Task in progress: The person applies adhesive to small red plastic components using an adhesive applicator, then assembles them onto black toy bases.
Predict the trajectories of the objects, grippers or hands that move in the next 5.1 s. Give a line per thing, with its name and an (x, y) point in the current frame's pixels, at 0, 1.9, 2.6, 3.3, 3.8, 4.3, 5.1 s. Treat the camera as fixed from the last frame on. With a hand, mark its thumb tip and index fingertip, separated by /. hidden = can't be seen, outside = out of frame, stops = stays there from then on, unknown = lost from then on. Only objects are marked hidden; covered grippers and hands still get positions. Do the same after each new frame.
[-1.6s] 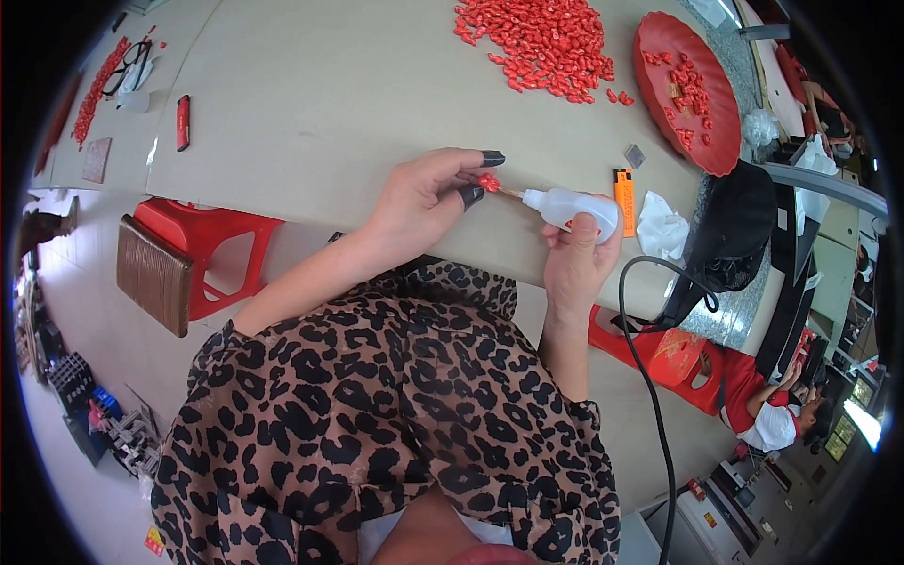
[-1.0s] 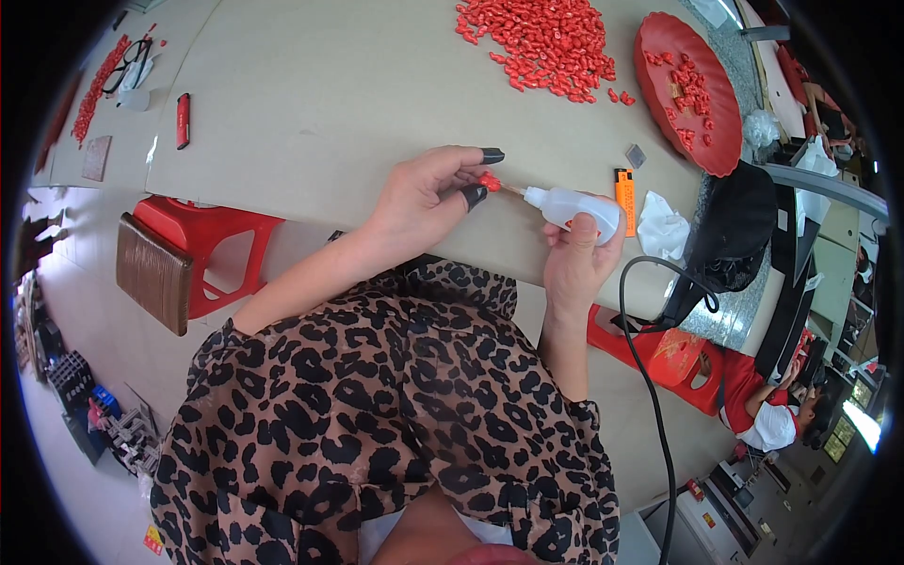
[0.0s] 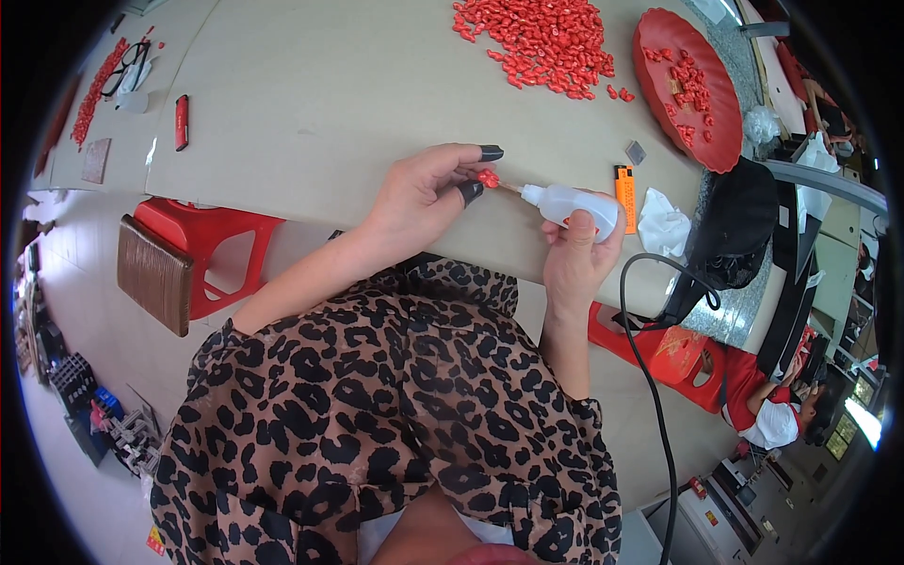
white glue bottle: (575, 208) (576, 208) (575, 208) (576, 207) (576, 208) (585, 206) (600, 193)
small red plastic component: hidden hidden (488, 177) hidden hidden hidden (464, 150)
right hand: (581, 212)/(589, 198) (582, 212)/(591, 199) (584, 211)/(590, 200) (582, 211)/(589, 200) (583, 210)/(590, 199) (598, 210)/(598, 200) (604, 201)/(613, 179)

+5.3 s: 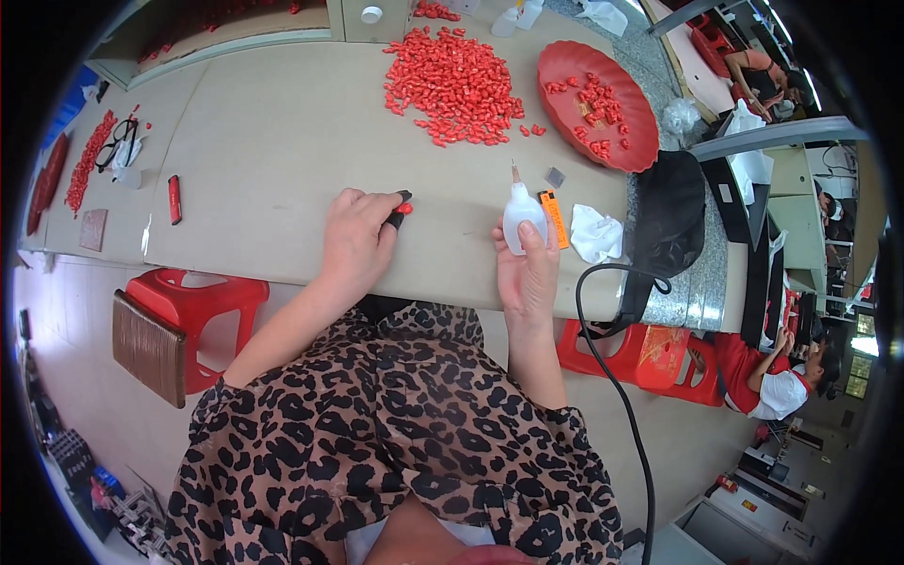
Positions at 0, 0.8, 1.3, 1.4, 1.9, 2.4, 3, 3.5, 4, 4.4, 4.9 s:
white glue bottle: (524, 219) (455, 265) (451, 260) (452, 259) (465, 250) (465, 248) (462, 249) (457, 248) (452, 247) (457, 255) (455, 260)
left hand: (385, 224)/(400, 202) (462, 296)/(473, 254) (461, 289)/(462, 270) (464, 284)/(464, 268) (461, 276)/(472, 251) (467, 270)/(472, 245) (467, 271)/(469, 248) (457, 269)/(466, 248) (471, 271)/(466, 244) (465, 275)/(465, 248) (463, 280)/(465, 251)
right hand: (526, 226)/(534, 207) (477, 273)/(479, 254) (536, 223)/(540, 218) (510, 231)/(505, 227) (490, 237)/(494, 230) (484, 231)/(491, 233) (475, 228)/(480, 228) (468, 227)/(475, 228) (475, 215)/(479, 209) (531, 32)/(538, 31) (512, 14)/(527, 12)

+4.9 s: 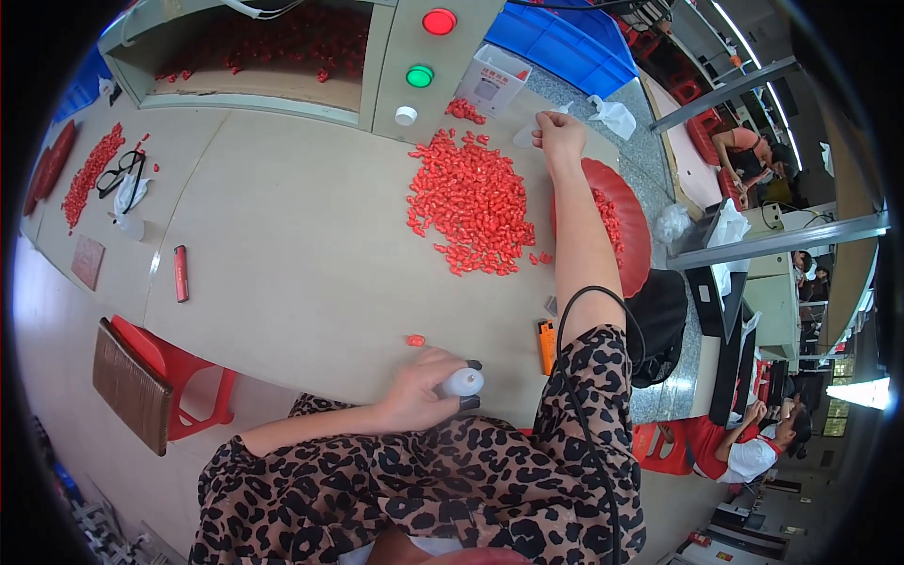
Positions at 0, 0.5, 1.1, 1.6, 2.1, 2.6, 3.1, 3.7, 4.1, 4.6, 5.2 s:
white glue bottle: (462, 381) (460, 379) (466, 377) (474, 373) (463, 366) (468, 359) (484, 364) (492, 368) stops
crumpled white tissue: (613, 117) (613, 117) (613, 117) (613, 117) (611, 114) (618, 116) (635, 128) (538, 305) (507, 314) (499, 325) (544, 297)
small yellow nozzle tip: hidden hidden hidden hidden hidden hidden hidden (555, 275) (518, 278) hidden hidden
left hand: (466, 399)/(471, 374) (468, 396)/(467, 371) (462, 389)/(468, 374) (469, 390)/(479, 370) (453, 388)/(464, 357) (458, 384)/(470, 350) (467, 376)/(481, 351) (456, 356)/(452, 316) (497, 279)/(501, 250) (496, 276)/(502, 248) (507, 235)/(519, 210)
right hand: (535, 119)/(548, 116) (552, 220)/(552, 218) (488, 375)/(478, 363) (632, 200)/(623, 197) (589, 122)/(596, 115) (647, 125)/(639, 127) (659, 145)/(652, 142) (564, 247)/(567, 257) (533, 252)/(533, 245) (516, 274)/(526, 242) (549, 293)/(548, 257)

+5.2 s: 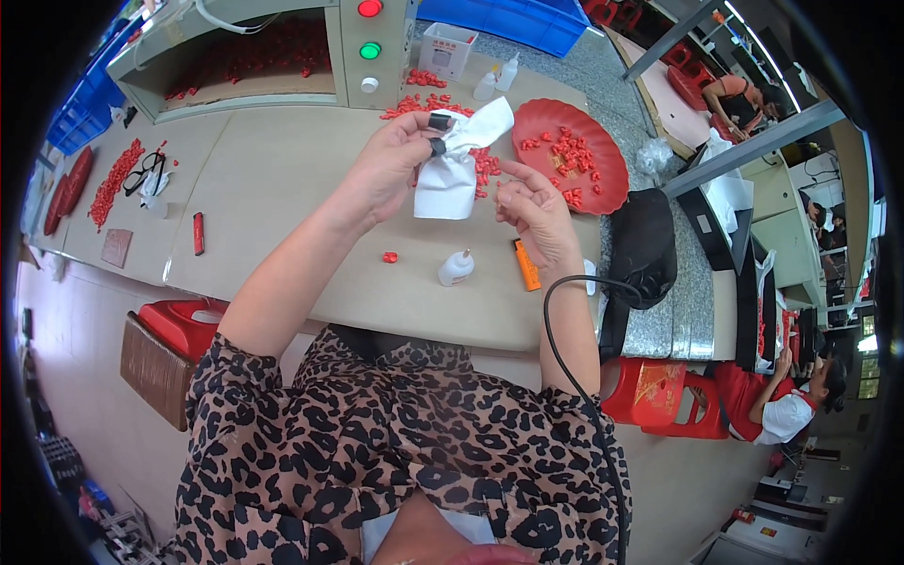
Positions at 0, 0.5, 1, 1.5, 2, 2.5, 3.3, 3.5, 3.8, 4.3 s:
white glue bottle: (456, 267) (456, 267) (456, 267) (457, 266) (455, 273) (451, 279) (446, 313) (443, 299) stops
crumpled white tissue: (456, 161) (562, 187) (621, 222) (621, 222) (535, 229) (457, 242) (442, 274) (453, 263) (451, 267) (520, 183)
left hand: (444, 145)/(454, 126) (492, 162)/(499, 148) (429, 256)/(425, 215) (450, 289)/(451, 254) (451, 296)/(460, 264) (461, 300)/(465, 265) (458, 341)/(483, 302) (469, 325)/(485, 277) (460, 321)/(479, 288) (462, 329)/(465, 284)
right hand: (502, 196)/(502, 171) (565, 213)/(568, 207) (555, 249)/(565, 241) (570, 238)/(583, 228) (564, 233)/(561, 228) (490, 268)/(481, 252) (476, 292)/(475, 287) (484, 283)/(485, 278) (488, 283)/(485, 279) (554, 200)/(543, 180)

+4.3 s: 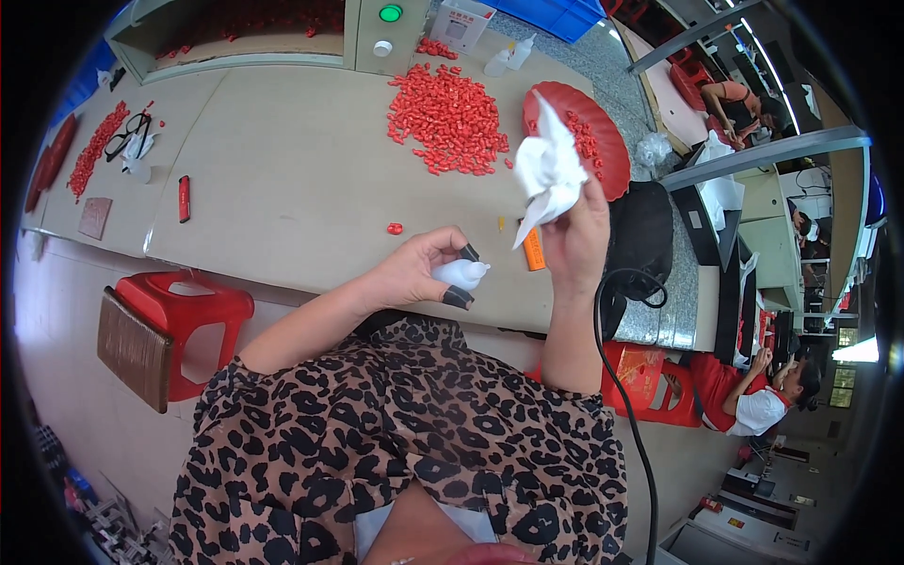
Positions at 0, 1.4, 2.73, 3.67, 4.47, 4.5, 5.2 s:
white glue bottle: (459, 274) (460, 262) (460, 260) (462, 266) (459, 280) (459, 280) (461, 308)
crumpled white tissue: (548, 167) (520, 75) stops
small yellow nozzle tip: (501, 223) (501, 223) (493, 248) (490, 250) (489, 269) (489, 269) (488, 287)
left hand: (469, 308)/(473, 262) (471, 290)/(471, 261) (470, 278)/(475, 256) (469, 281)/(483, 259) (465, 298)/(488, 270) (465, 297)/(488, 269) (471, 337)/(490, 315)
right hand: (573, 187)/(562, 166) (524, 221)/(513, 210) (499, 248)/(492, 244) (494, 258)/(484, 237) (488, 267)/(474, 268) (487, 265)/(473, 266) (500, 296)/(481, 274)

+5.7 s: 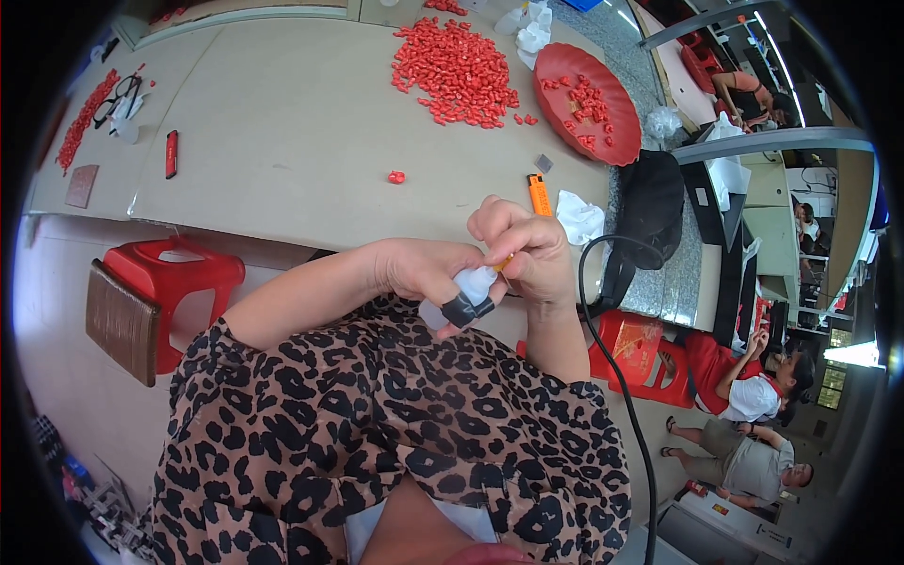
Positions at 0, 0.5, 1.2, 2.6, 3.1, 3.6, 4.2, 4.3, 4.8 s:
white glue bottle: (463, 292) (466, 267) (467, 244) (472, 292) stops
orange lighter: (540, 198) (540, 198) (540, 198) (502, 316) stops
small yellow nozzle tip: (501, 264) hidden hidden (490, 295) stops
left hand: (472, 328)/(479, 315) (463, 299)/(477, 287) (478, 271)/(477, 249) (471, 312)/(469, 295) stops
right hand: (516, 276)/(492, 262) (496, 260)/(492, 256) (487, 235)/(485, 231) (520, 303)/(494, 321) (517, 303)/(499, 313) stops

